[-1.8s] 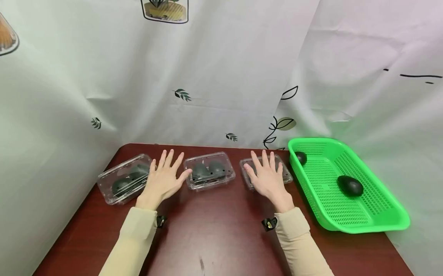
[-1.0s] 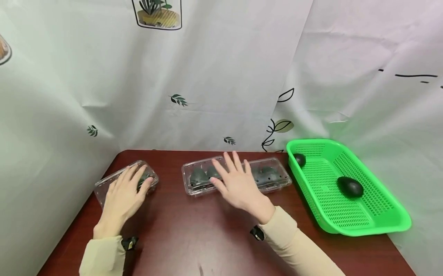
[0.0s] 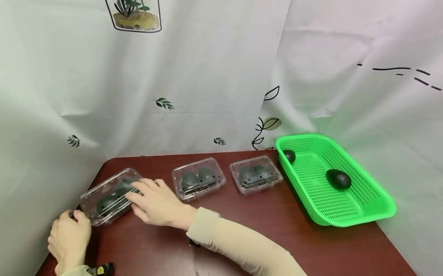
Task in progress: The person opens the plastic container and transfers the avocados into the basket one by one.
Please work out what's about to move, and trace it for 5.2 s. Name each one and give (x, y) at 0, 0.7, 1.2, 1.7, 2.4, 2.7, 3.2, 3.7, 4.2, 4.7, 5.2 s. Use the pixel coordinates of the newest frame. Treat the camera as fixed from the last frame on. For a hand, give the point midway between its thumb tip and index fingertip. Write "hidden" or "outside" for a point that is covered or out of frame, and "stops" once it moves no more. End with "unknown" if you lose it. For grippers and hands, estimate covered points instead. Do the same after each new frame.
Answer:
clear plastic clamshell container: (113, 197) (117, 193) (119, 191) (126, 189) (127, 188) (127, 187) (127, 190) (125, 192) (121, 193) (125, 194) (129, 197)
left hand: (64, 215) (86, 215) (89, 214) (100, 212) (100, 212) (96, 211) (97, 208) (96, 210) (94, 210) (94, 210) (98, 211)
right hand: (123, 203) (92, 233) (96, 225) (100, 224) (99, 211) (100, 212) (122, 202) (134, 193) (132, 187) (128, 196) (119, 166)

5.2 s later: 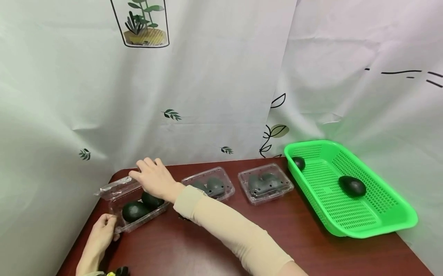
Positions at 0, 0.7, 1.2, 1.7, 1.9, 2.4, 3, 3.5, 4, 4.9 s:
dark green avocado: (135, 212) (135, 212) (135, 212) (135, 212) (135, 212) (135, 216) (133, 217) (132, 216) (132, 215) (137, 198)
right hand: (128, 177) (128, 162) (136, 164) (124, 190) (123, 201) (119, 215) (118, 221) (115, 222) (115, 219) (122, 203)

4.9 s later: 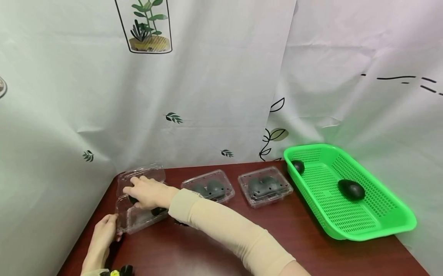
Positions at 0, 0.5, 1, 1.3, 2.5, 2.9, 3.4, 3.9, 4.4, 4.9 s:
dark green avocado: (139, 197) (157, 184) (197, 160) (221, 152) (308, 154) (316, 163) (317, 173) (320, 177) stops
right hand: (124, 203) (145, 190) (186, 166) (212, 156) (303, 154) (310, 163) (309, 170) (308, 167) (308, 154) (284, 147)

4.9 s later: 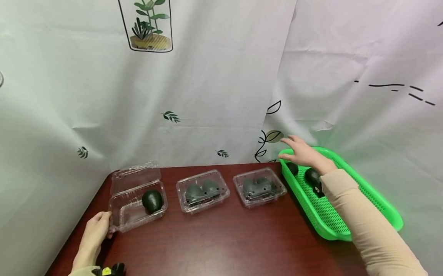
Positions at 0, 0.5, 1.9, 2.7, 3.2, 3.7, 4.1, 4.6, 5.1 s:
dark green avocado: (152, 202) (152, 202) (152, 202) (152, 202) (152, 204) (148, 203) (140, 201) (158, 181) (194, 161)
right hand: (279, 148) (244, 147) (148, 171) (130, 188) (128, 199) (130, 207) (125, 202) (144, 179) (182, 157)

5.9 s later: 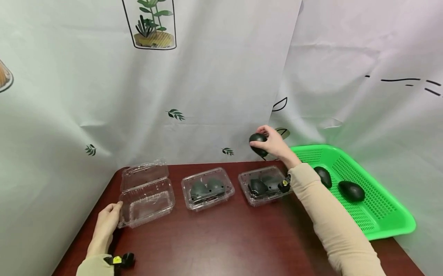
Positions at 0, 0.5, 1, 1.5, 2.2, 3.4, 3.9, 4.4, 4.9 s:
clear plastic clamshell container: (147, 202) (148, 201) (148, 201) (148, 200) (148, 201) (148, 201) (144, 202) (139, 197) (139, 197)
dark green avocado: (259, 144) (304, 143) (327, 152) (335, 164) (336, 178) stops
left hand: (114, 209) (114, 209) (114, 209) (115, 209) (114, 209) (114, 209) (105, 206) (97, 199) (122, 190)
right hand: (252, 138) (302, 135) (325, 145) (331, 157) (332, 172) (319, 149) (294, 146) (269, 154) (242, 166)

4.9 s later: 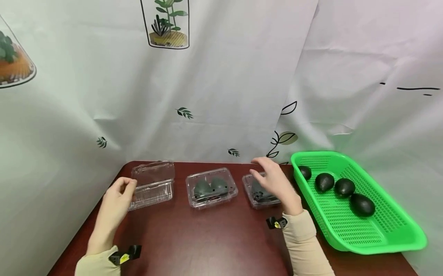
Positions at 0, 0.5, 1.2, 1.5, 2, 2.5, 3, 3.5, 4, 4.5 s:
left hand: (129, 184) (166, 182) (184, 187) (183, 189) (181, 190) (183, 189) (186, 191) (186, 190) (188, 190) (189, 191)
right hand: (248, 168) (225, 177) (204, 190) (197, 197) (194, 205) (189, 205) (188, 203) (187, 202) (188, 193) (189, 199)

